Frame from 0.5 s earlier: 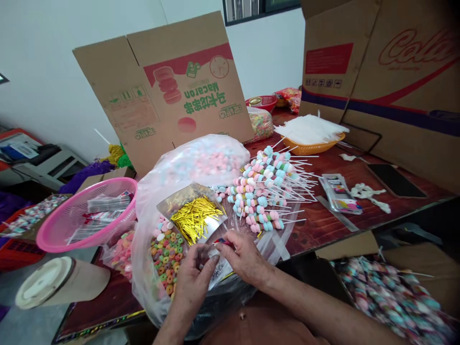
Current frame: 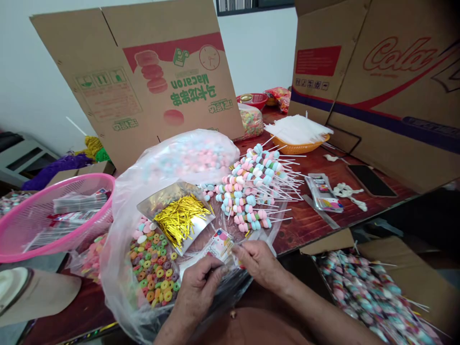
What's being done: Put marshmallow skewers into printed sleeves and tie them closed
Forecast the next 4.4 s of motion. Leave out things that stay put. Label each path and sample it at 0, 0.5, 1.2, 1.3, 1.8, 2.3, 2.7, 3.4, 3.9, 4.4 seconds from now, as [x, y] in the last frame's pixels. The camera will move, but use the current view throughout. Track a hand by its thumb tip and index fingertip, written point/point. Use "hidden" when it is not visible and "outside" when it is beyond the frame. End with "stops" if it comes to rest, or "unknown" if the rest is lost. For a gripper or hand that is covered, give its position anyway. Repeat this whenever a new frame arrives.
pastel marshmallow skewer: [255, 225] [261, 221] [256, 242] [254, 244] [250, 257] [231, 273] [226, 272] [212, 286] [193, 315] [172, 344]
printed clear sleeve: [224, 259] [214, 258] [213, 256] [215, 256] [227, 263] [225, 273] [222, 272] [213, 286] [194, 314] [174, 342]
left hand: [223, 272]/[224, 271] [200, 269]/[207, 259] [202, 267]/[211, 258] [201, 264]/[210, 257] [223, 277]/[223, 253] [249, 296]/[235, 283] [246, 288]/[236, 276] [232, 279]/[229, 280] [218, 289]/[215, 304] [208, 317]/[205, 327]
right hand: [240, 241]/[250, 259] [282, 223]/[273, 219] [292, 240]/[274, 237] [292, 243]/[274, 239] [286, 252]/[274, 257] [254, 272]/[249, 274] [249, 258]/[254, 266] [232, 258]/[237, 267] [208, 267]/[215, 280] [211, 302]/[211, 302]

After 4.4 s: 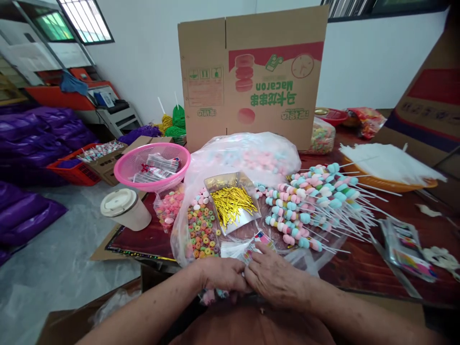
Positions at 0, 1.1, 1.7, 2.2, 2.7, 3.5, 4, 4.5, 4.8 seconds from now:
pastel marshmallow skewer: [218, 293] [206, 256] [204, 260] [202, 258] [221, 263] [230, 286] [246, 250] [247, 245] [246, 214]
printed clear sleeve: [218, 293] [206, 258] [204, 262] [202, 259] [221, 265] [230, 289] [246, 252] [248, 243] [246, 211]
gold twist tie: hidden hidden hidden hidden [221, 234] [239, 256] [248, 230] hidden hidden
left hand: [251, 291]/[246, 297] [211, 235]/[209, 237] [208, 239]/[205, 239] [204, 237]/[203, 238] [223, 237]/[226, 241] [239, 261]/[241, 261] [246, 236]/[238, 226] [243, 244]/[248, 249] [250, 231]/[244, 221]
right hand: [253, 282]/[251, 282] [247, 205]/[241, 205] [237, 202]/[238, 203] unknown

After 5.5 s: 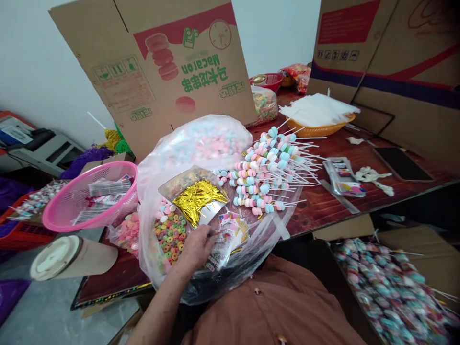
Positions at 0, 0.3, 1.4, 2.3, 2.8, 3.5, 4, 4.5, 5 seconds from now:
pastel marshmallow skewer: [268, 208] [268, 208] [268, 208] [268, 208] [255, 206] [251, 232] [246, 244] [238, 243] [237, 243]
printed clear sleeve: hidden hidden [222, 231] [236, 230] [223, 227] [232, 237] [242, 246] [235, 245] [234, 245]
left hand: [214, 234]/[215, 236] [188, 213]/[185, 205] [219, 224]/[219, 226] [232, 238]/[233, 245] [210, 234]/[218, 227] [237, 246]/[237, 228] [261, 264]/[249, 221] [234, 252]/[226, 245] [247, 259]/[231, 251]

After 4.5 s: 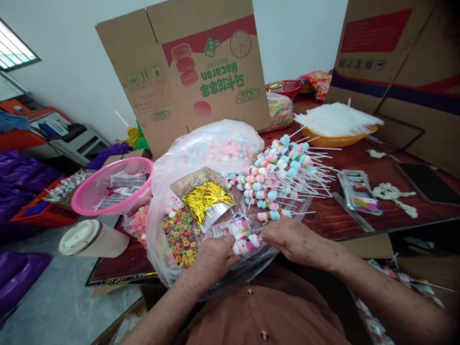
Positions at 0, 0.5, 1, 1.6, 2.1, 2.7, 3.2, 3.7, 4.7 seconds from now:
pastel marshmallow skewer: [241, 246] [239, 246] [236, 250] [227, 256] [231, 248] [226, 263] [231, 288] [217, 284] [181, 264]
printed clear sleeve: [237, 247] [236, 247] [236, 250] [229, 255] [231, 248] [226, 263] [230, 288] [216, 284] [180, 266]
left hand: [235, 254]/[229, 246] [248, 263]/[233, 253] [256, 260]/[249, 252] [229, 284]/[237, 265] [240, 250]/[244, 253] [235, 239]/[235, 243] [248, 256]/[249, 266] [239, 259]/[236, 272] [180, 241]/[182, 243]
right hand: [269, 239]/[273, 248] [264, 240]/[270, 249] [253, 236]/[258, 242] [253, 230]/[266, 238] [247, 231]/[258, 239] [233, 240]/[239, 249] [236, 241]/[247, 251] [245, 257]/[230, 250] [201, 211]/[201, 215]

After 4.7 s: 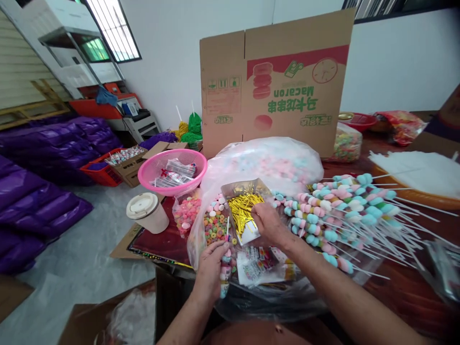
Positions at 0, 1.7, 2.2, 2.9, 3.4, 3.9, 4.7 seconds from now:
pastel marshmallow skewer: [226, 267] [284, 226] [309, 259] hidden hidden hidden hidden
printed clear sleeve: [226, 269] [284, 224] [309, 259] hidden hidden hidden hidden
gold twist tie: [251, 212] [282, 244] hidden hidden hidden hidden hidden
pastel marshmallow skewer: [336, 262] [336, 262] [336, 262] [336, 262] [336, 262] [336, 262] [367, 269]
printed clear sleeve: hidden hidden hidden [283, 254] [293, 265] [315, 278] [294, 258]
left hand: [231, 244]/[229, 246] [244, 240]/[263, 256] [301, 283]/[292, 285] [283, 254]/[280, 256] [302, 278]/[291, 277] [310, 284]/[297, 292] [279, 262]/[288, 261]
right hand: [252, 220]/[250, 225] [276, 253]/[278, 265] [310, 274]/[306, 267] [365, 294]/[358, 274] [305, 274]/[307, 278] [329, 278]/[333, 297] [431, 307]/[398, 289]

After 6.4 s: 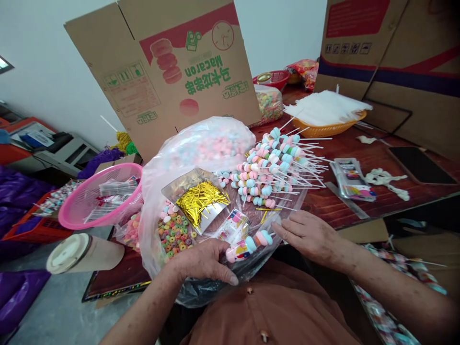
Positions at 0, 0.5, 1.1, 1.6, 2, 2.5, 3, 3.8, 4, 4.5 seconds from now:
pastel marshmallow skewer: [249, 245] [249, 239] [258, 247] [251, 250] [251, 243] [256, 247] [247, 245] [236, 244] [237, 250] [238, 245]
printed clear sleeve: [236, 253] [231, 237] [240, 254] [240, 249] [239, 240] [251, 250] [235, 247] [233, 244] [234, 251] [235, 245]
left hand: [238, 282]/[229, 270] [233, 236]/[225, 234] [257, 285]/[244, 258] [257, 272]/[246, 251] [249, 247]/[238, 238] [267, 275]/[255, 230] [239, 268]/[236, 253] [241, 260]/[231, 245] [251, 277]/[240, 255] [243, 251]/[232, 243]
right hand: [286, 234]/[272, 230] [284, 247]/[277, 253] [296, 233]/[278, 230] [289, 248]/[275, 245] [289, 256]/[280, 259] [289, 251]/[276, 250] [284, 243]/[272, 244] [272, 244]/[273, 252] [269, 242]/[269, 250] [276, 254]/[272, 258]

